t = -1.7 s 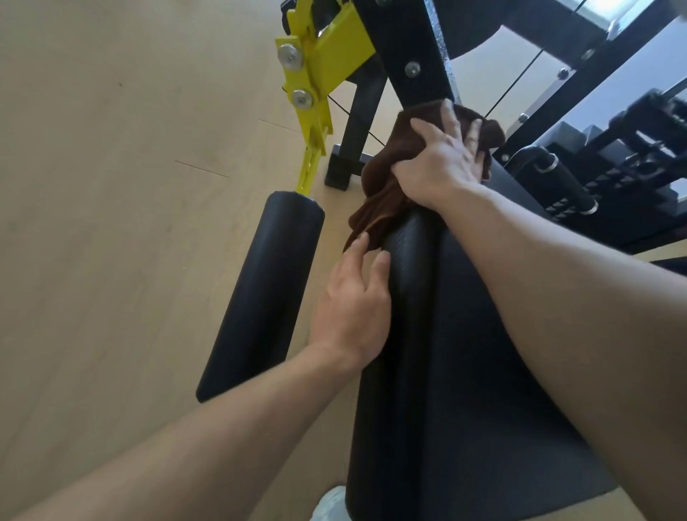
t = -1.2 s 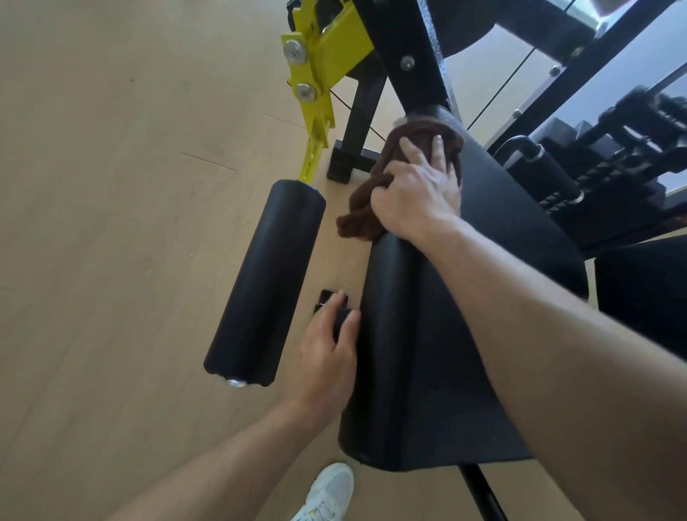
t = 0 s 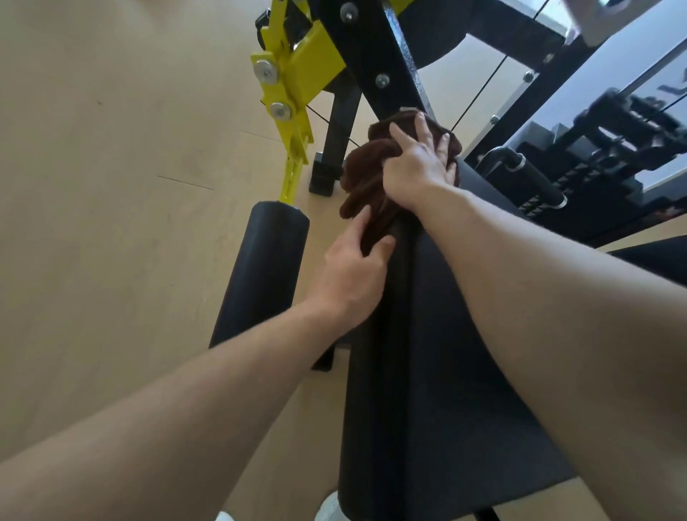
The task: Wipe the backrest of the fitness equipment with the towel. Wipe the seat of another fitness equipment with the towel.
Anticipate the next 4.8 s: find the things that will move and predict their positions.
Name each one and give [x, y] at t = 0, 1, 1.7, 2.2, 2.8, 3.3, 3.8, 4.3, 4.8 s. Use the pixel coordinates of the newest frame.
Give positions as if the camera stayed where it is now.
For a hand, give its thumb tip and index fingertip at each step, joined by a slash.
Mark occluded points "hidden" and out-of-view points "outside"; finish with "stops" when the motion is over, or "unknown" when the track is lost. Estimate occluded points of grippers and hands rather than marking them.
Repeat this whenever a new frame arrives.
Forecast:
brown towel: [393, 170] [381, 340] outside hidden hidden hidden hidden hidden hidden
left hand: [388, 231]/[371, 201] [287, 418]/[304, 386] outside unknown
right hand: [389, 165]/[387, 127] [371, 379]/[361, 342] unknown

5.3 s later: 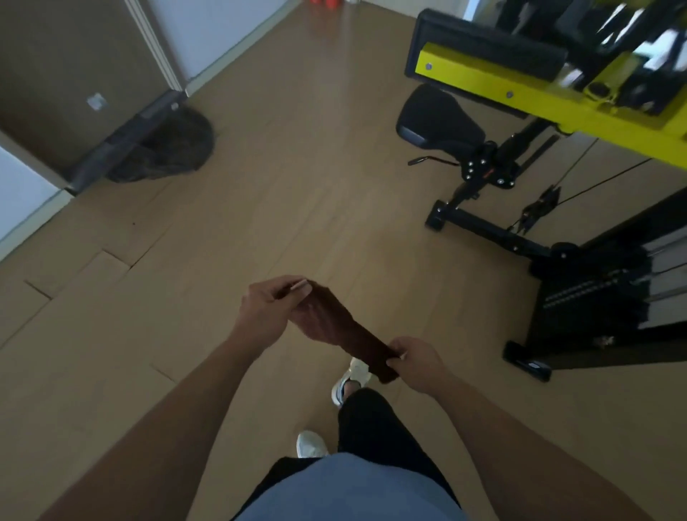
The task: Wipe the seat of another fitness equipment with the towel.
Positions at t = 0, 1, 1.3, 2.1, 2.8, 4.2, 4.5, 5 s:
brown towel: [340, 328] [316, 99] [304, 52] outside [428, 34] [458, 118] [450, 102] [427, 97]
left hand: [307, 287]/[312, 285] [295, 65]/[295, 65] [304, 37]/[308, 33] outside [425, 21]/[430, 22] [460, 103]/[468, 110] [440, 86]/[445, 92] [417, 87]/[428, 85]
right hand: [394, 364]/[389, 360] [341, 103]/[342, 110] [313, 51]/[315, 52] outside [430, 48]/[445, 50] [456, 109]/[471, 116] [444, 88]/[459, 91] [416, 90]/[433, 97]

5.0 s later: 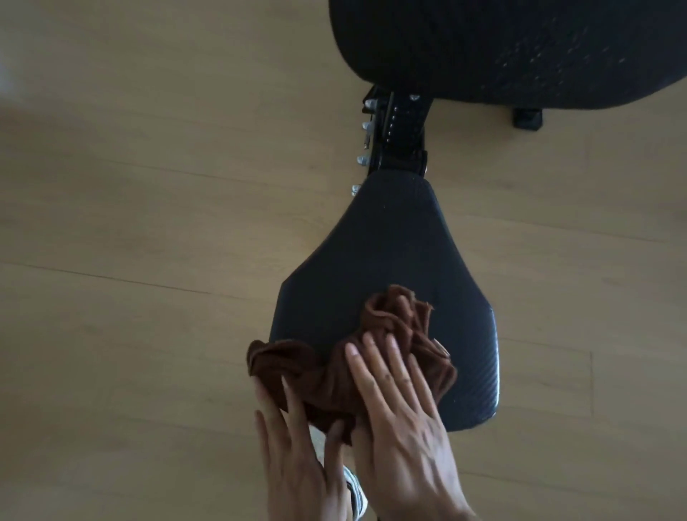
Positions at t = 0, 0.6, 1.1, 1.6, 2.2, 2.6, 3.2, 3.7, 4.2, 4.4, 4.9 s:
brown towel: [352, 362] [344, 275] [381, 187] [351, 222] [350, 347] [369, 293] [389, 201] [442, 285] [421, 392] [362, 359] [360, 226]
left hand: [325, 415]/[273, 376] [288, 313]/[266, 280] [351, 209]/[347, 212] [302, 261]/[315, 261] [335, 419]/[323, 357] [358, 328]/[345, 284] [385, 228]/[377, 184] [456, 322]/[459, 275] [385, 442]/[395, 398] [330, 424]/[331, 377] [331, 258]/[328, 238]
right hand: [356, 415]/[354, 343] [303, 303]/[302, 250] [363, 189]/[358, 152] [317, 256]/[313, 206] [358, 423]/[345, 347] [370, 311]/[384, 263] [400, 213]/[405, 172] [482, 317]/[487, 281] [423, 436]/[421, 389] [353, 412]/[350, 355] [333, 247]/[336, 205]

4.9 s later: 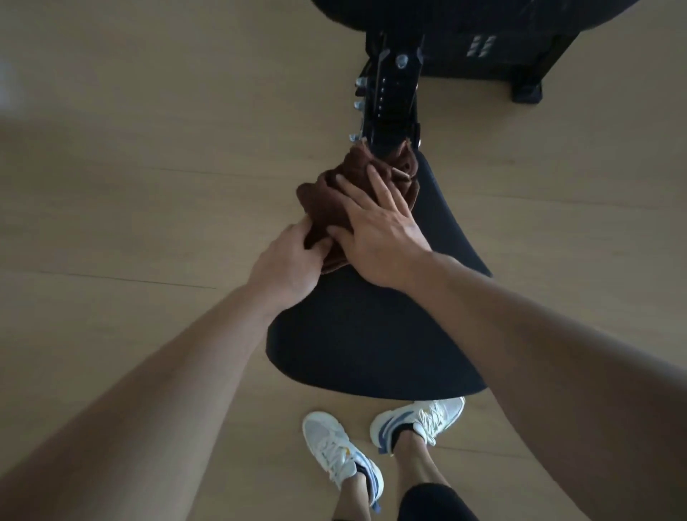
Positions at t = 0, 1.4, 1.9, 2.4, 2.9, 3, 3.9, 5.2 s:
brown towel: [356, 200] [450, 242] [413, 154] [484, 281] [375, 327] [349, 314] [282, 262] [382, 314]
left hand: [328, 233]/[325, 215] [464, 274]/[471, 232] [404, 178]/[411, 136] [484, 306]/[497, 265] [356, 399]/[347, 350] [330, 384]/[320, 333] [234, 354]/[235, 343] [311, 294]/[298, 261]
right hand: [330, 222]/[331, 181] [484, 270]/[481, 259] [423, 170]/[422, 154] [500, 311]/[503, 270] [369, 387]/[361, 332] [341, 366]/[334, 311] [270, 244]/[301, 229] [334, 350]/[378, 288]

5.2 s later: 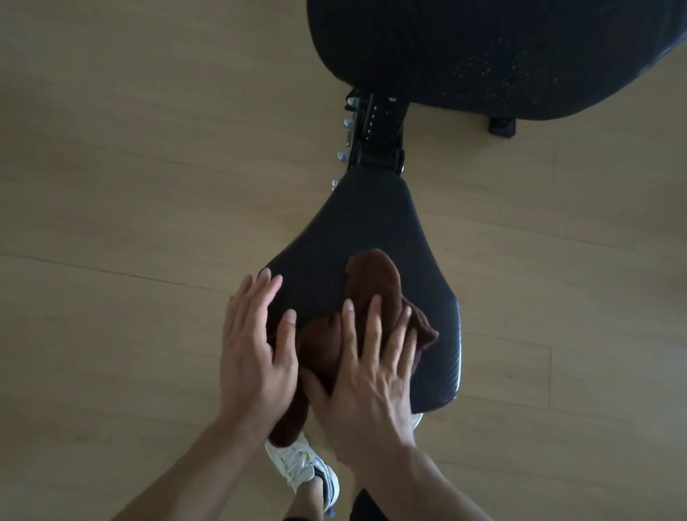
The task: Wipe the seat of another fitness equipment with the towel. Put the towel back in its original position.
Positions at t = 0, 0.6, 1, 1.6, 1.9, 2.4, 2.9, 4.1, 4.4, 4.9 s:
brown towel: [354, 333] [346, 176] [347, 178] [440, 327] [337, 367] [256, 341] [376, 400] outside hidden hidden
left hand: [289, 311]/[278, 277] [288, 245]/[264, 226] [281, 246]/[269, 226] [314, 295]/[314, 262] [248, 303]/[255, 272] [215, 334]/[218, 317] [337, 462]/[316, 412] unknown
right hand: [306, 366]/[352, 307] [330, 187]/[333, 158] [355, 174]/[370, 146] [452, 359]/[471, 329] [320, 431]/[326, 380] [251, 399]/[235, 374] [408, 467]/[389, 451] unknown

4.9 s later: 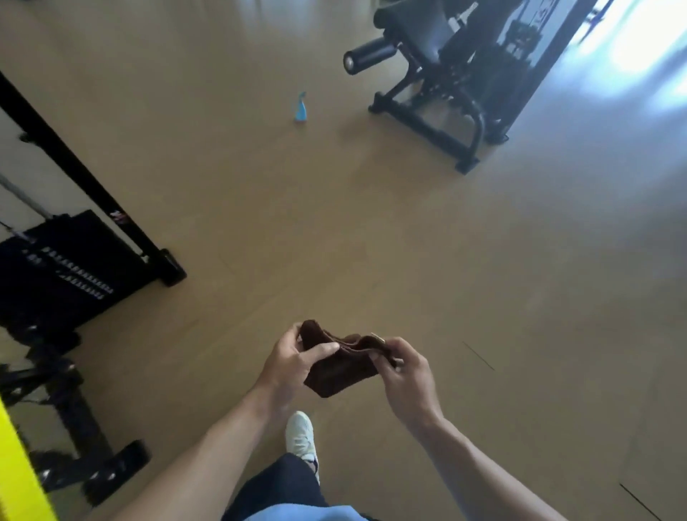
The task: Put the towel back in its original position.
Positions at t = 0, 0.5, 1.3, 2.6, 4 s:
brown towel: [342, 360] [427, 229] [503, 108] [545, 39] [523, 80]
left hand: [339, 346]/[326, 342] [415, 230]/[430, 216] [498, 104]/[506, 100] [529, 39]/[536, 37] [509, 78]/[507, 81]
right hand: [372, 353]/[370, 351] [438, 223]/[434, 211] [505, 99]/[510, 87] [546, 37]/[544, 34] [536, 76]/[536, 77]

